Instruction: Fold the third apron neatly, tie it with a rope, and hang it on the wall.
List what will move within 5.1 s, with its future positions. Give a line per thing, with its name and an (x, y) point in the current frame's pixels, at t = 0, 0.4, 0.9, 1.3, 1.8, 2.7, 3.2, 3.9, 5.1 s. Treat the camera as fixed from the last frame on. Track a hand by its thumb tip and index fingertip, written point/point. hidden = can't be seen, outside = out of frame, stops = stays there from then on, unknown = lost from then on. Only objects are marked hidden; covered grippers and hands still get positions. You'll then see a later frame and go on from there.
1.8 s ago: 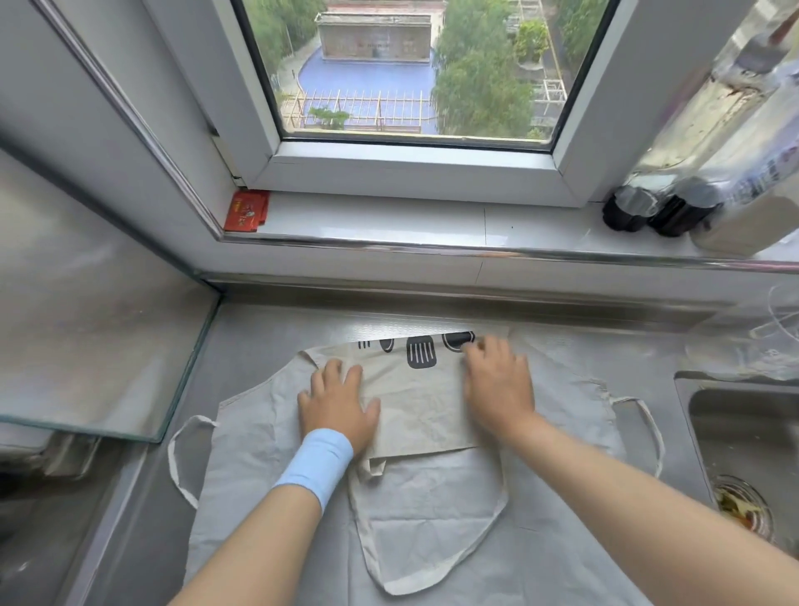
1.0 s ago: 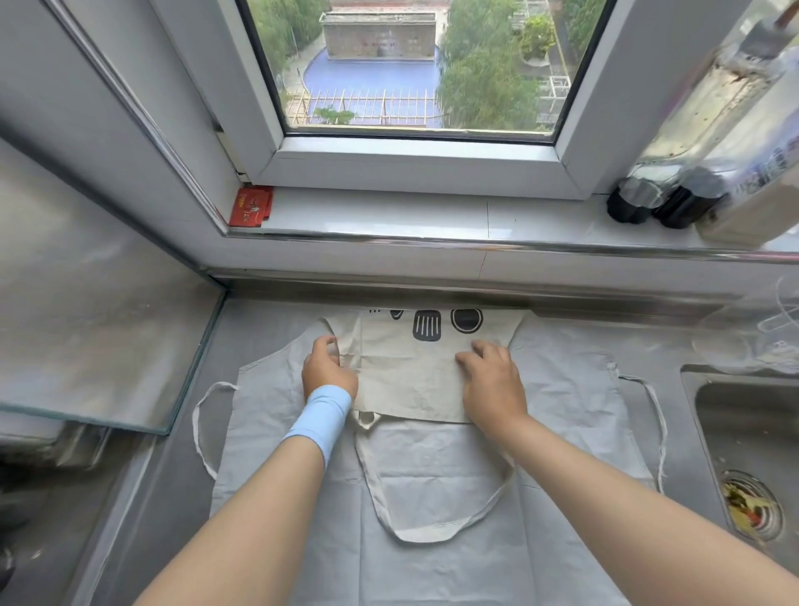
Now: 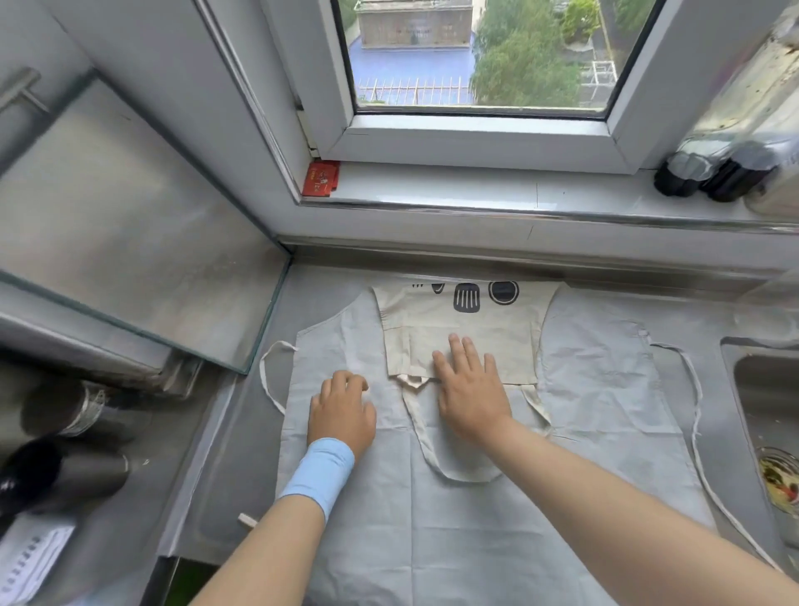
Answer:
beige printed apron: (472, 444) (457, 428) (445, 460) (445, 480) (518, 511) (538, 477) (512, 428) (510, 409) (480, 429)
left hand: (369, 401)/(366, 384) (345, 429)/(329, 383) (293, 520)/(268, 505) (291, 531)/(284, 498) (536, 581)/(516, 488) (459, 482)/(465, 469) (442, 389)/(445, 369) (432, 329)/(430, 308) (459, 394)/(448, 356)
right hand: (443, 384)/(442, 357) (393, 414)/(400, 368) (399, 533)/(389, 500) (402, 551)/(389, 508) (487, 468)/(498, 486) (518, 429)/(497, 407) (487, 356)/(479, 357) (475, 317)/(462, 307) (532, 426)/(532, 384)

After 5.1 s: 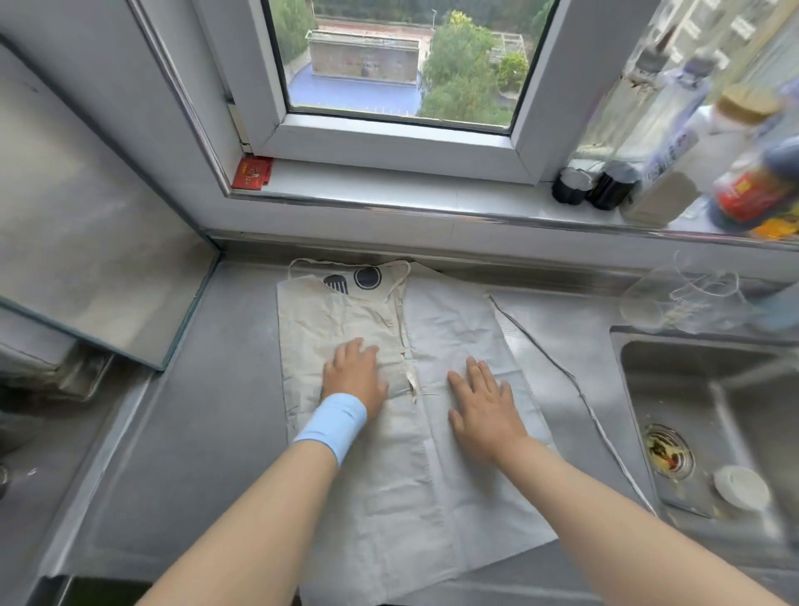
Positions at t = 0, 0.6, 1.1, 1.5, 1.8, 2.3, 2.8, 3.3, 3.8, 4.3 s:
beige printed apron: (406, 412) (408, 420) (417, 436) (369, 441) (363, 431) (391, 438) (384, 416) (381, 402) (379, 392) (379, 413)
left hand: (385, 378)/(376, 344) (472, 510)/(461, 435) (470, 439)/(460, 422) (345, 457)/(343, 442) (316, 478)/(293, 432) (370, 406)/(367, 389) (348, 354)/(348, 349) (311, 322)/(319, 304) (355, 383)/(342, 317) (356, 423)/(354, 377)
right hand: (453, 406)/(453, 368) (498, 482)/(532, 422) (494, 430)/(494, 430) (363, 474)/(364, 487) (399, 466)/(382, 438) (429, 382)/(414, 352) (345, 382)/(353, 388) (401, 313)/(391, 290) (377, 319)/(383, 284) (364, 379)/(365, 343)

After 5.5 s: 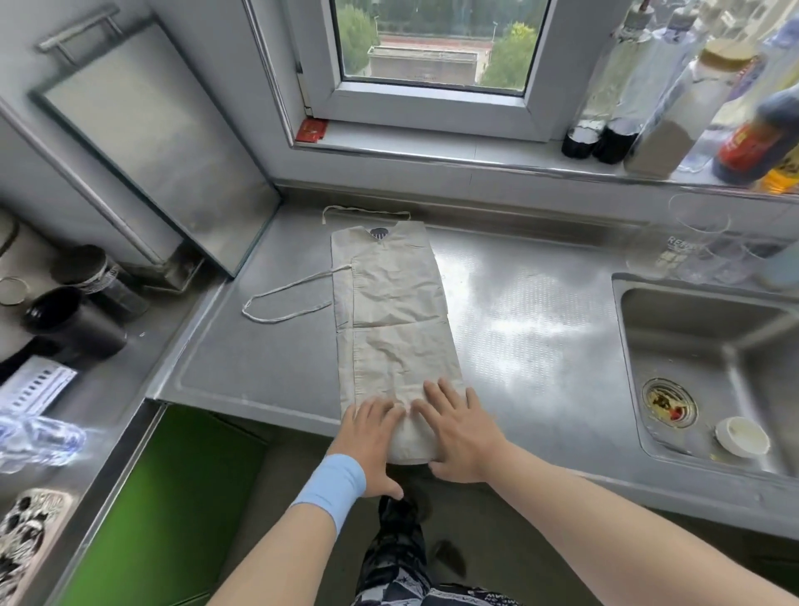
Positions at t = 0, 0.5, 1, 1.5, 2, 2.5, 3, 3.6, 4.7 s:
beige printed apron: (393, 335) (391, 335) (387, 320) (386, 324) (385, 327) (389, 310) (401, 305) (394, 312) (388, 301)
left hand: (403, 488)/(403, 406) (361, 409)/(379, 406) (341, 304)/(352, 279) (386, 372)/(379, 337) (381, 422)/(377, 359) (349, 326)/(346, 327) (368, 285)/(374, 262) (388, 312)/(374, 286) (365, 348)/(363, 318)
right hand: (433, 463)/(417, 401) (424, 394)/(441, 402) (433, 285)/(418, 282) (405, 370)/(404, 346) (425, 398)/(392, 358) (434, 298)/(440, 297) (434, 273)/(429, 275) (409, 295)/(413, 272) (422, 329)/(419, 321)

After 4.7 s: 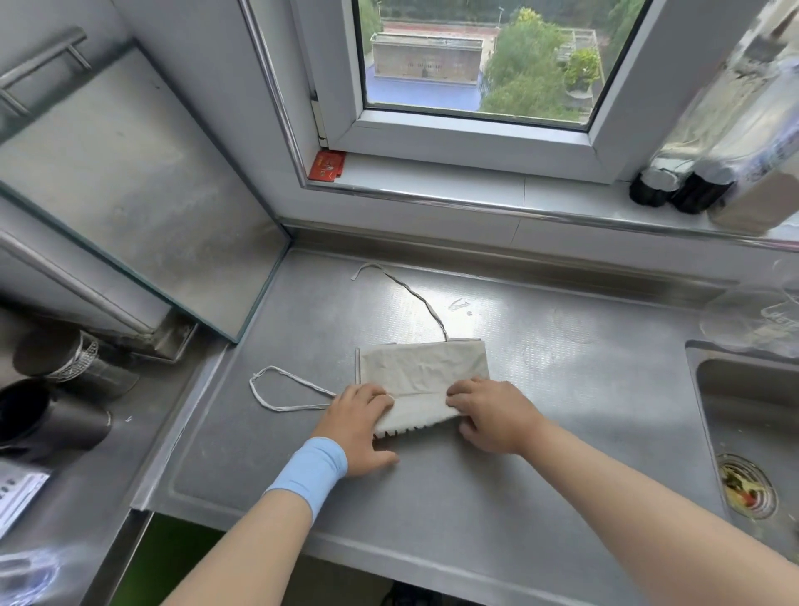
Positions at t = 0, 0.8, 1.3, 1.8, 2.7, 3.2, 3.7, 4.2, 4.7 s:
beige printed apron: (422, 384) (427, 361) (417, 364) (417, 363) (422, 352) (419, 351) (413, 350) (406, 375) (397, 363)
left hand: (398, 452)/(392, 404) (403, 377)/(416, 345) (410, 396)/(406, 362) (402, 392)/(393, 360) (401, 363)/(417, 349) (420, 376)/(414, 339) (401, 365)/(398, 341) (399, 378)/(404, 376) (414, 386)/(420, 364)
right hand: (466, 422)/(459, 407) (455, 339)/(468, 332) (431, 373)/(424, 338) (441, 376)/(453, 371) (438, 337)/(452, 333) (431, 365)/(425, 326) (442, 341)/(435, 342) (444, 348)/(421, 330) (425, 319)/(416, 318)

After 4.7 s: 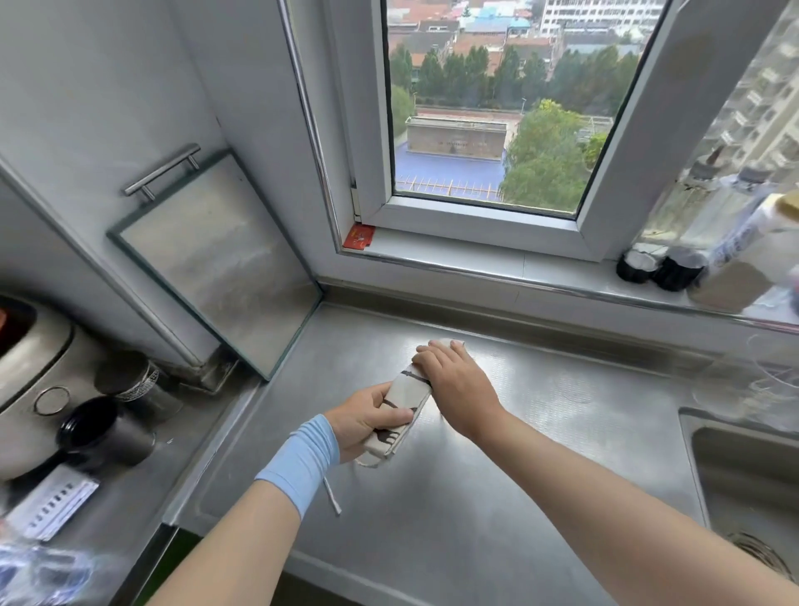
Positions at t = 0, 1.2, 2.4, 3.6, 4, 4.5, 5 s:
beige printed apron: (403, 402) (405, 362) (418, 396) (406, 391) (412, 394) (390, 385) (414, 367)
left hand: (415, 421)/(422, 404) (433, 386)/(426, 370) (404, 404)/(431, 379) (401, 360)/(414, 380) (407, 358)/(418, 360) (373, 354)/(377, 370) (395, 337)/(409, 336)
right hand: (429, 366)/(422, 365) (409, 329)/(401, 350) (414, 345)/(412, 356) (445, 383)/(437, 389) (425, 350)/(437, 364) (411, 345)/(401, 359) (428, 381)/(416, 377)

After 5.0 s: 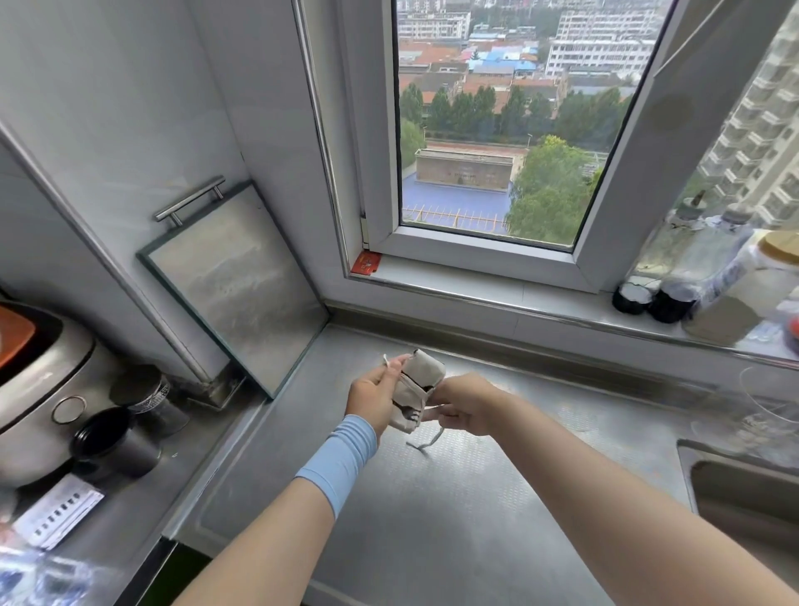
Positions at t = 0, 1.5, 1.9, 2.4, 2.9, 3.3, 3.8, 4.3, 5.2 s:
beige printed apron: (415, 387) (426, 493) (425, 493) (430, 489) (427, 487) (425, 482) (406, 466) (405, 469) (401, 476)
left hand: (396, 358)/(411, 358) (425, 464)/(428, 472) (418, 477)/(426, 475) (423, 473)/(426, 478) (405, 456)/(418, 469) (410, 468)/(420, 473) (381, 467)/(392, 479) (394, 441)/(389, 449) (376, 469)/(366, 485)
right hand: (427, 402)/(416, 398) (428, 466)/(425, 468) (433, 463)/(431, 470) (431, 476)/(437, 489) (434, 470)/(432, 482) (418, 463)/(420, 474) (431, 455)/(427, 462) (421, 451)/(416, 459) (426, 476)/(428, 485)

